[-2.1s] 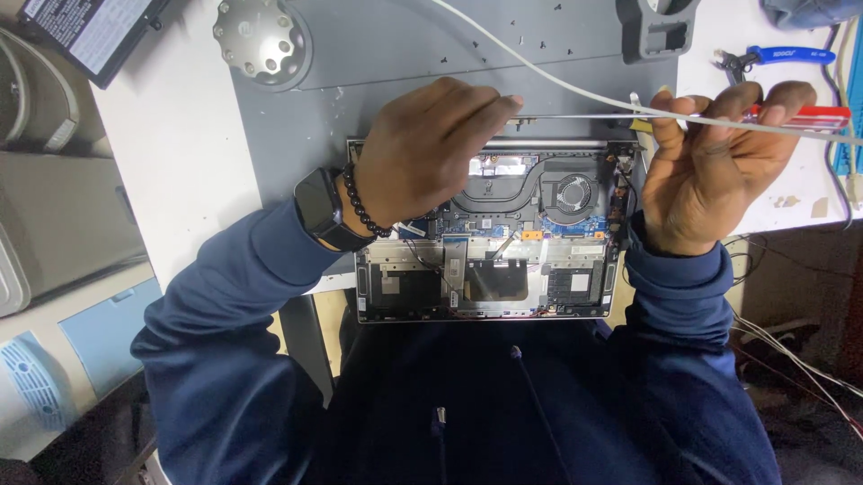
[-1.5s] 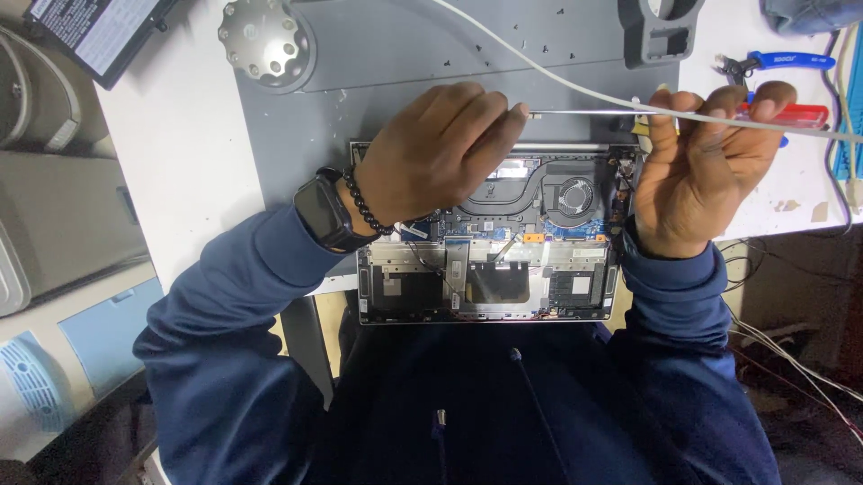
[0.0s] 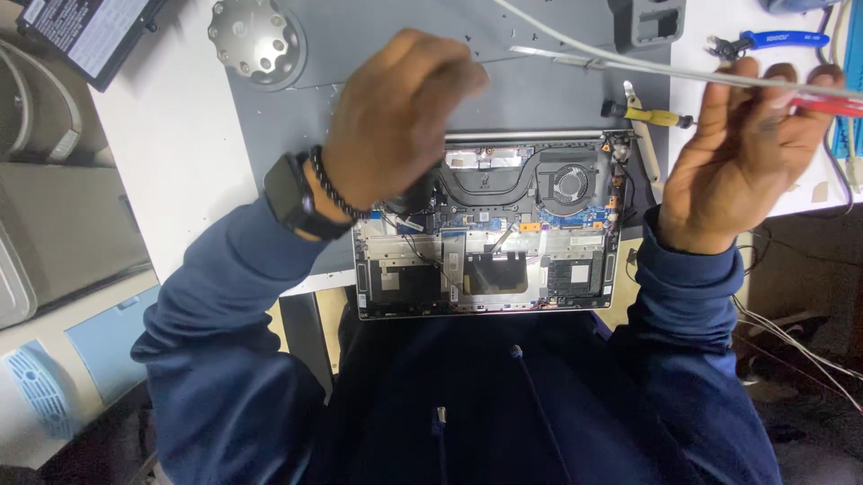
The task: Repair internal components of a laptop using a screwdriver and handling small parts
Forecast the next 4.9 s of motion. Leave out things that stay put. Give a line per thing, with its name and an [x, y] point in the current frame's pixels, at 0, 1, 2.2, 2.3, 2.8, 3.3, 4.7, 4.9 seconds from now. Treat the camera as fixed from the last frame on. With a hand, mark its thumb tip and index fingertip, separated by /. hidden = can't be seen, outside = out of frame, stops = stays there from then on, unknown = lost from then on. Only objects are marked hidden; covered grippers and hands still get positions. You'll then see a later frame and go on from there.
red-handled screwdriver: [728, 84] [673, 96] [623, 119] [626, 117] [619, 112] [740, 73] [818, 80] [796, 141]
left hand: [447, 76]/[470, 78] [465, 96]/[508, 62] [487, 99]/[468, 104] [488, 98]/[462, 110] [455, 82]/[470, 95] [395, 79]/[437, 64] [493, 50]/[514, 6] [415, 44]/outside
right hand: [764, 101]/[822, 74] [670, 98]/[710, 89] [638, 117]/[663, 116] [638, 117]/[665, 116] [635, 114]/[658, 111] [750, 77]/[804, 76] [847, 51]/[832, 15] [832, 64]/[815, 36]

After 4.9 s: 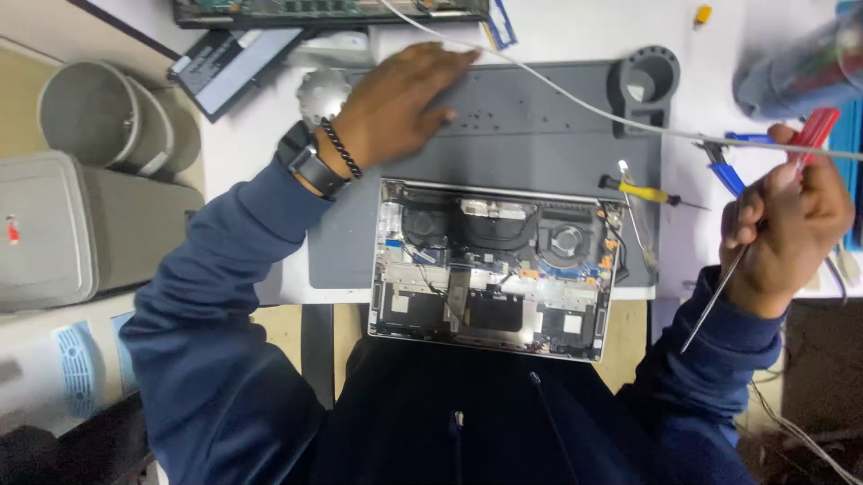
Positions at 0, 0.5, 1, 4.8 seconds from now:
red-handled screwdriver: [763, 216] [558, 212] [494, 63] [471, 115]
clear plastic box of spare parts: [330, 47] [330, 47] [330, 47] [347, 61]
laptop chassis with green motherboard: [330, 9] [299, 14] [252, 52] outside
left hand: [452, 110]/[471, 51] [223, 54]/[189, 47] [260, 81]/[238, 45] [247, 51]/[251, 55]
right hand: [786, 155]/[774, 133] [572, 228]/[561, 193] [509, 83]/[509, 63] [426, 118]/[428, 103]

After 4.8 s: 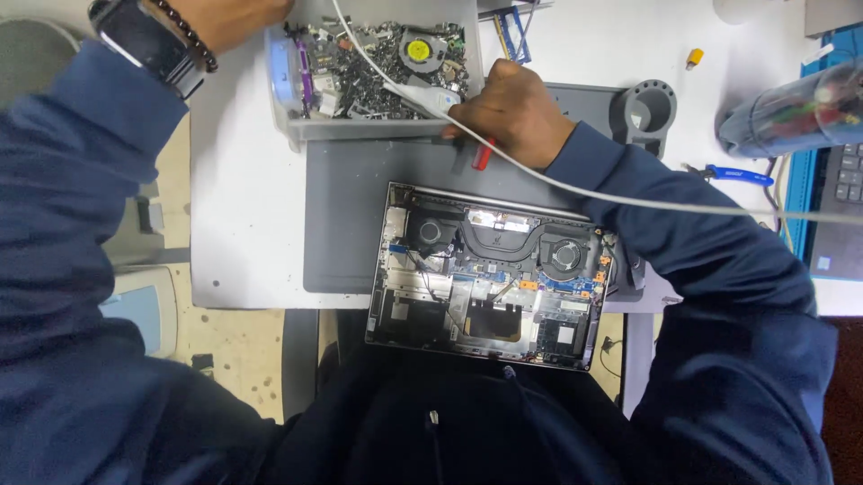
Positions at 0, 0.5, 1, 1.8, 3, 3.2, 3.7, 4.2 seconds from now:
red-handled screwdriver: [491, 135] [504, 141] [503, 145] [488, 147] [608, 387] [659, 370] [659, 343] [644, 180]
clear plastic box of spare parts: [378, 67] [388, 71] [388, 83] [363, 100] [232, 224] [296, 280] [504, 286] [528, 140]
laptop chassis with green motherboard: [506, 4] hidden hidden [401, 12] stops
right hand: [445, 132]/[449, 118] [461, 141]/[464, 126] [459, 145]/[463, 134] [450, 146]/[457, 144] [563, 376]/[556, 343] [567, 376]/[578, 349] [607, 323]/[631, 255] [627, 177]/[624, 164]

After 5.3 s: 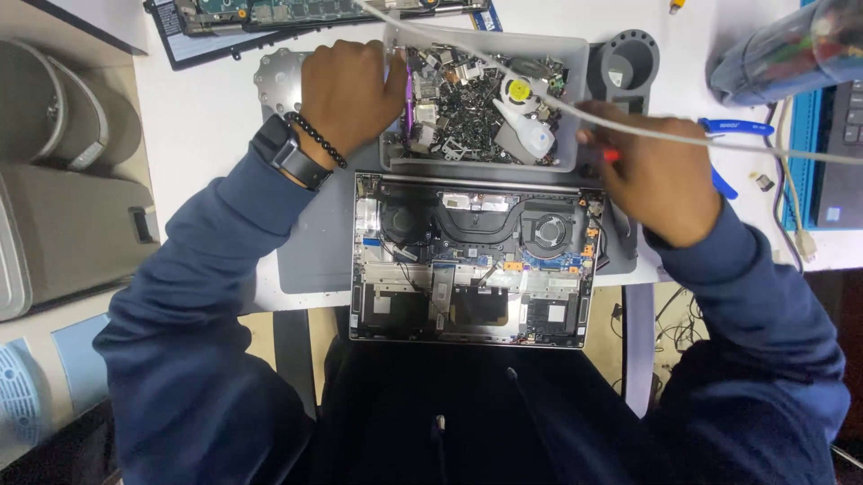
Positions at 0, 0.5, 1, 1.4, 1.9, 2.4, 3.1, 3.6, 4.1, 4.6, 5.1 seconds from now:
red-handled screwdriver: [620, 156] [775, 351] [769, 316] [673, 252] [682, 249] [696, 256] stops
pinch of small black screws: hidden hidden hidden hidden hidden hidden [489, 106] [487, 98] [482, 94] [512, 105] [484, 84]
left hand: [400, 57]/[367, 82] [458, 109]/[416, 105] [461, 145]/[492, 126] [465, 129]/[470, 108] [457, 108]/[447, 123] [433, 86]/[452, 75] [478, 113]/[508, 89] [462, 120]/[501, 75] [465, 115]/[503, 62] [481, 127]/[501, 100] [480, 81]/[474, 83]
right hand: [604, 143]/[577, 114] [743, 348]/[730, 313] [837, 296]/[806, 318] [758, 205]/[703, 218] [743, 207]/[705, 217] [742, 221]/[716, 226] stops

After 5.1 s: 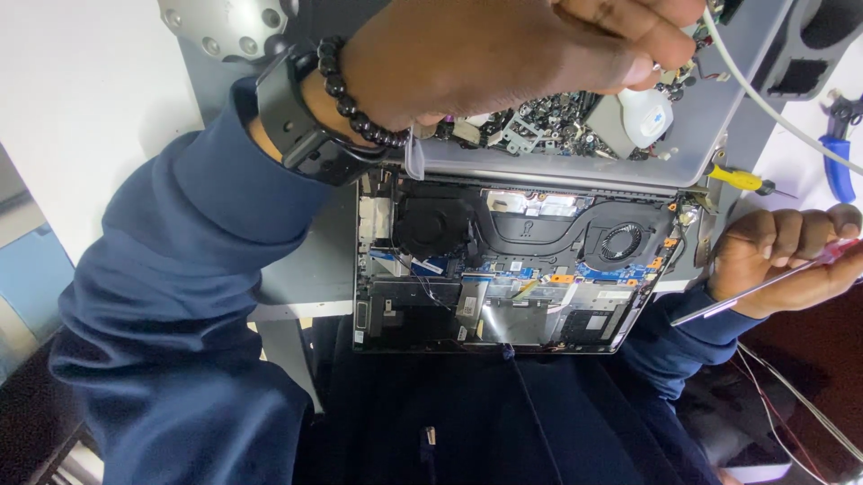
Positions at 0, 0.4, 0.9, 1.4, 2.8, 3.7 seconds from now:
red-handled screwdriver: [789, 273] [787, 273] [784, 270] [782, 268] [781, 269] [839, 222]
left hand: [650, 59]/[632, 54] [647, 44]/[639, 47] [648, 30]/[691, 2] [662, 43]/[640, 47] [709, 36]/[693, 39] [666, 79]/[680, 44]
right hand: outside/[843, 243] outside/[840, 243] outside/[839, 239] outside/[836, 239] outside/[836, 238] [844, 285]/[841, 268]

